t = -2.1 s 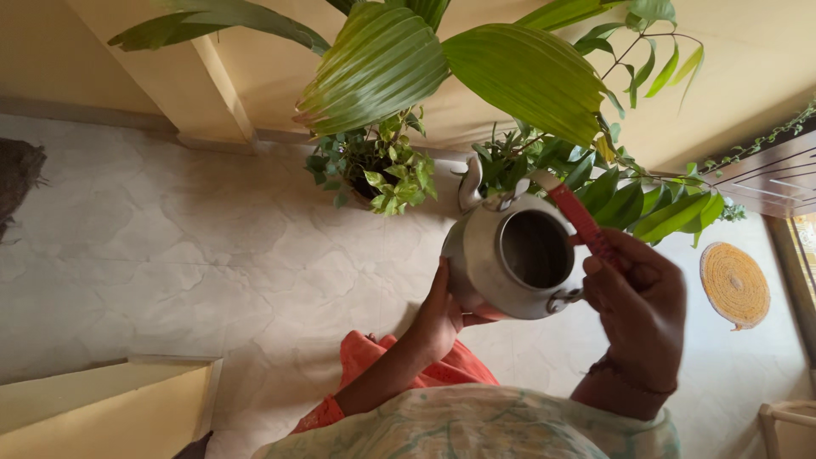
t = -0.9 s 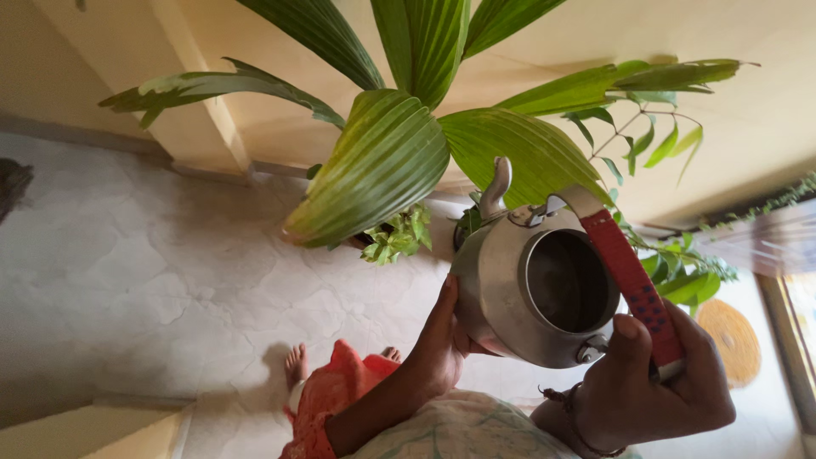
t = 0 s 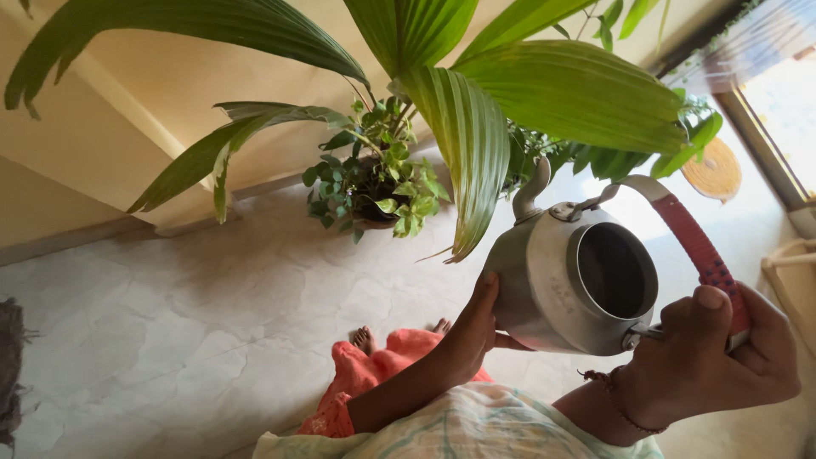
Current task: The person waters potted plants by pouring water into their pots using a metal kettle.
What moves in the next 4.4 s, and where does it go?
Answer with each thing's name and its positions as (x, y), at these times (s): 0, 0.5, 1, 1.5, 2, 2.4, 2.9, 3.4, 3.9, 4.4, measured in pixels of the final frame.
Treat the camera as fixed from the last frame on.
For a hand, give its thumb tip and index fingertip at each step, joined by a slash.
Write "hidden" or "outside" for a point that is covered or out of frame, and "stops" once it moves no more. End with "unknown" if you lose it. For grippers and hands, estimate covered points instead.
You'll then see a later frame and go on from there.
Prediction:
metal kettle with red handle: (570, 279) (636, 252) (728, 141) (808, 59) outside outside outside outside outside outside
left hand: (489, 275)/(519, 269) (551, 253)/(534, 226) (625, 160)/(599, 139) (696, 89)/(649, 78) (704, 48)/(627, 22) (644, 45)/(598, 25) (667, 20)/(626, 10) (659, 26)/(621, 15) (671, 19)/(622, 5) (653, 27)/(606, 15)
right hand: (711, 293)/(715, 294) (789, 258)/(804, 250) outside outside outside outside outside outside outside outside

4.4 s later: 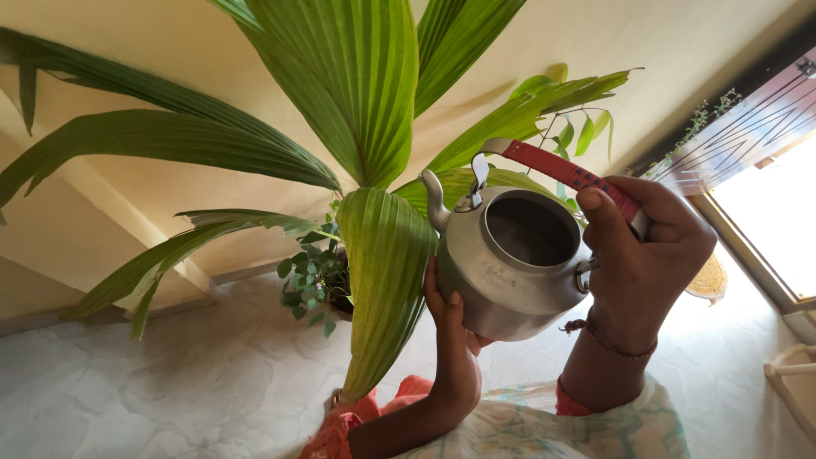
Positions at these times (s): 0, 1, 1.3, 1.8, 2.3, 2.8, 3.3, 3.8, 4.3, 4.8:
metal kettle with red handle: (514, 261) (514, 260) (520, 263) (527, 260) (544, 259) (536, 256) (547, 279) (556, 300) (603, 365) (619, 420)
left hand: (452, 295)/(433, 261) (454, 297)/(433, 263) (459, 300)/(438, 266) (466, 297)/(443, 262) (479, 285)/(460, 253) (473, 277)/(458, 249) (481, 309)/(462, 275) (490, 329)/(469, 292) (531, 378)/(514, 335) (540, 399)/(533, 371)
right hand: (586, 191)/(600, 185) (594, 196)/(610, 188) (592, 197)/(609, 189) (608, 198)/(623, 190) (624, 193)/(636, 189) (610, 183)/(621, 179) (634, 221)/(648, 217) (657, 263)/(673, 257) (767, 387)/(781, 394) outside

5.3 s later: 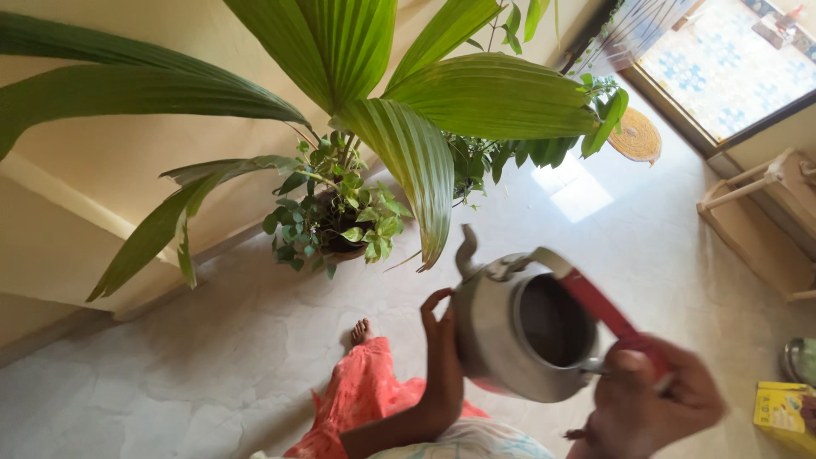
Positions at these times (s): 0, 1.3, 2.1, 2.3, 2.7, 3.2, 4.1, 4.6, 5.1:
metal kettle with red handle: (525, 326) (420, 270) (646, 293) (681, 289) (728, 270) (682, 253) (675, 237) (675, 239) (676, 253)
left hand: (447, 311)/(450, 291) (353, 257)/(366, 237) (561, 281)/(546, 235) (590, 282)/(570, 230) (635, 277)/(609, 211) (600, 251)/(583, 208) (596, 237)/(576, 198) (592, 237)/(575, 201) (591, 224)/(582, 198)
right hand: (628, 355)/(633, 355) (467, 295)/(476, 283) (750, 353)/(736, 351) (761, 381)/(746, 378) outside outside unknown

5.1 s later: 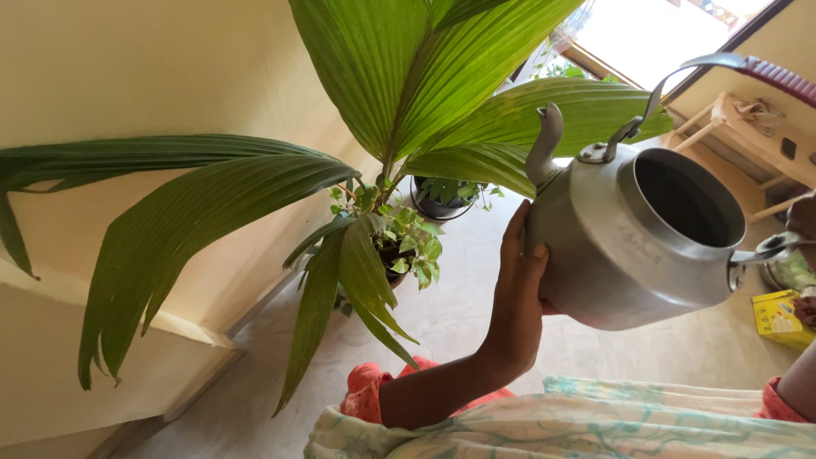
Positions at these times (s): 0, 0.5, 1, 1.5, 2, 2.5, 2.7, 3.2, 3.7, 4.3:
metal kettle with red handle: (634, 236) (624, 218) (634, 228) (651, 317) (580, 405) (507, 440) (481, 451) (468, 457) (444, 391) (419, 368)
left hand: (537, 246)/(526, 207) (533, 222)/(529, 193) (540, 235)/(533, 195) (549, 324)/(548, 279) (492, 385)/(501, 351) (440, 409)/(456, 384) (420, 419)/(434, 394) (407, 430)/(430, 405) (395, 401)/(404, 379) (385, 387)/(399, 368)
right hand: outside/(797, 121) (801, 100)/(783, 112) outside/(795, 149) outside/(796, 264) (744, 421)/(710, 420) (581, 456)/(569, 448) outside outside (477, 391)/(471, 393) (446, 370)/(442, 375)

